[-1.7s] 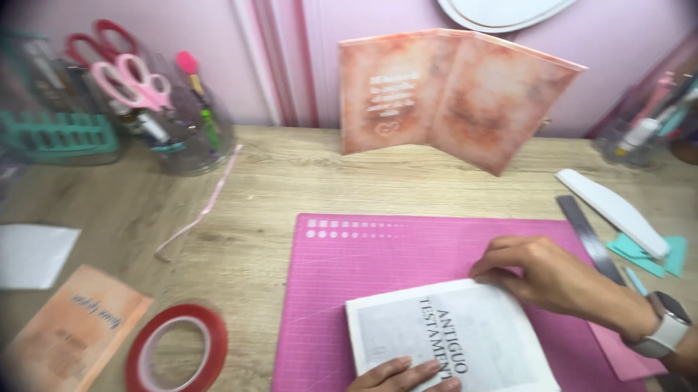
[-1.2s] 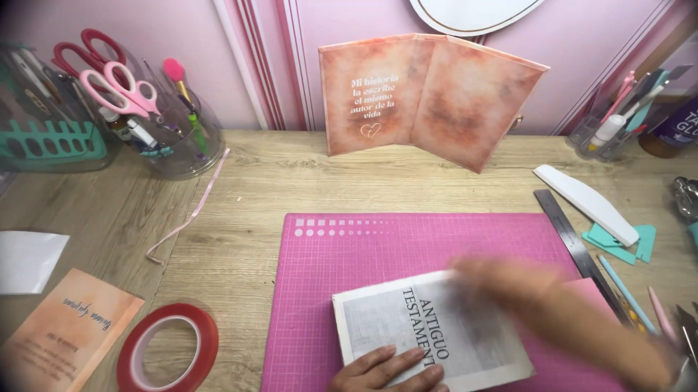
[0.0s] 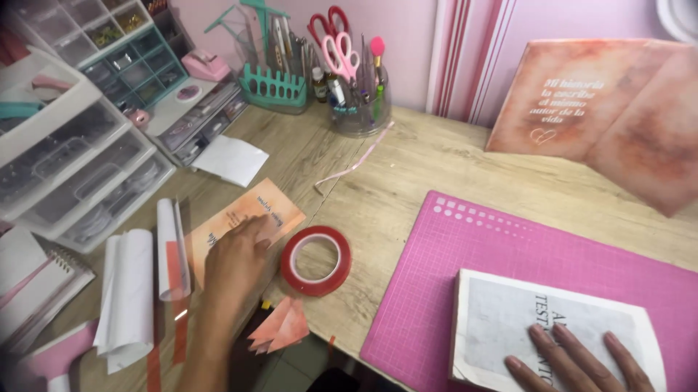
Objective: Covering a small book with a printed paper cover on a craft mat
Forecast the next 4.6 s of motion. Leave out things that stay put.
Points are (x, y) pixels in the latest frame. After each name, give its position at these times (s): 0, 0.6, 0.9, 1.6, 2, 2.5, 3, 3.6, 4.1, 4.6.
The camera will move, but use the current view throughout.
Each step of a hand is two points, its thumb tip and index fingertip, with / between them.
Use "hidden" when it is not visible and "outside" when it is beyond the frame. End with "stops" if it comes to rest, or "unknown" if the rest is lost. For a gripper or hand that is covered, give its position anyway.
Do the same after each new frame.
peach printed paper cover: (244, 226) (241, 237) (309, 137) outside (574, 318) (559, 339) (564, 338) (556, 334) (556, 335) (579, 316)
thick white coverless book: (554, 338) (554, 338) (554, 338) (595, 348) (551, 335) stops
left hand: (276, 250)/(276, 221) (273, 217)/(285, 205) (302, 82)/(302, 89) (498, 327)/(510, 290) outside/(473, 389) (465, 389)/(451, 381) (474, 379)/(443, 361) (556, 386)/(561, 362) (552, 386)/(562, 366) (465, 387)/(437, 383)
right hand: (550, 378)/(510, 347) (534, 388)/(511, 354) (604, 382)/(576, 323) outside (663, 346)/(652, 321) (643, 359)/(646, 353) (649, 363)/(652, 353) (640, 365)/(640, 354) (638, 366)/(633, 350) (654, 357)/(647, 328)

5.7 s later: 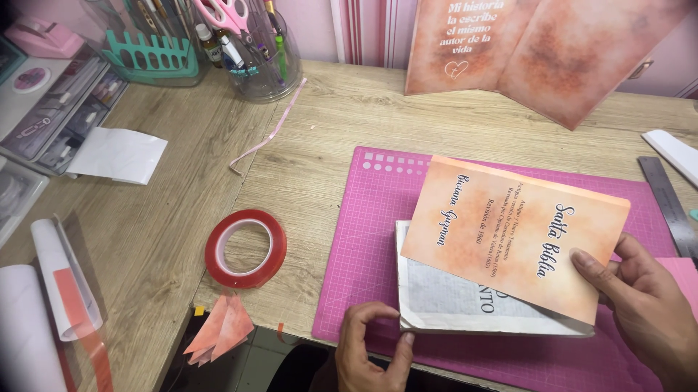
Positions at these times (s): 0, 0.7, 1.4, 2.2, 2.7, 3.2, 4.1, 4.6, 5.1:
peach printed paper cover: (516, 240) (535, 234) (507, 249) stops
thick white coverless book: (471, 303) (494, 296) (469, 306) (418, 295) (417, 297) (423, 294) stops
left hand: (407, 337)/(394, 318) (406, 333)/(399, 309) (406, 317)/(409, 308) (408, 327)/(403, 303) (410, 332)/(406, 306) (408, 326)/(406, 309) (415, 328)/(406, 324) (411, 329)/(408, 318) (409, 331)/(413, 323)
right hand: (580, 258)/(572, 232) (613, 253)/(624, 231) (431, 326)/(424, 307) (428, 328)/(424, 304) (429, 328)/(425, 307) (423, 330)/(425, 310) (427, 327)/(430, 298) (433, 333)/(443, 298) (434, 333)/(445, 297)

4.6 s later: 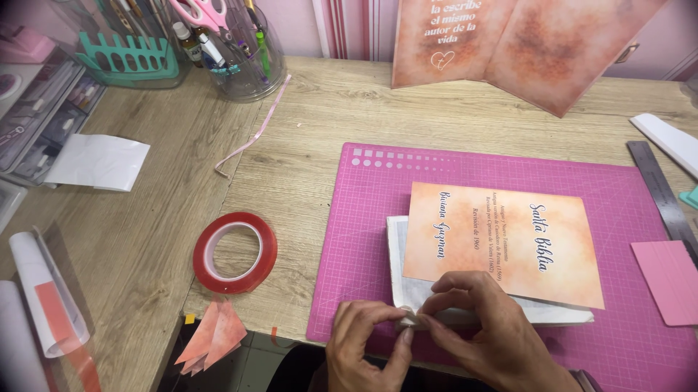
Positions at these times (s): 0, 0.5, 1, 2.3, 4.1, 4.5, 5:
thick white coverless book: (417, 292) (419, 292) (420, 293) (461, 297) (472, 304) (483, 303) (487, 303)
right hand: (430, 328)/(439, 292) (431, 328)/(440, 291) (429, 327)/(439, 292) (439, 327)/(448, 336) (573, 349)/(604, 321) (585, 327)/(603, 312) (592, 329)/(600, 306)

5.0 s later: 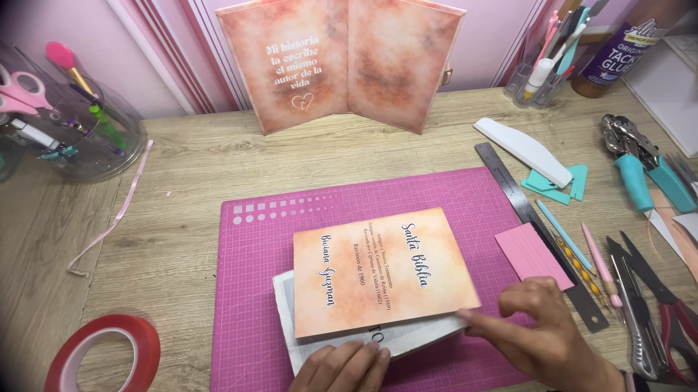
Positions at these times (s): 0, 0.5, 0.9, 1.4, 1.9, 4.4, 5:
peach printed paper cover: (381, 272) (381, 272) (380, 258) (370, 283) (373, 286) (362, 294) (364, 292)
thick white coverless book: (380, 338) (372, 333) (381, 331) (387, 352) (383, 352) hidden hidden
left hand: (379, 349)/(389, 349) (394, 362)/(402, 350) (371, 363)/(374, 357) (330, 387)/(329, 386) (325, 385)/(283, 348) (348, 332)/(272, 323) (335, 334)/(326, 320)
right hand: (474, 330)/(471, 310) (497, 303)/(497, 296) (455, 256)/(465, 251) (445, 281)/(448, 279) (452, 284)/(452, 284) (420, 306)/(428, 268) (423, 306)/(430, 259)

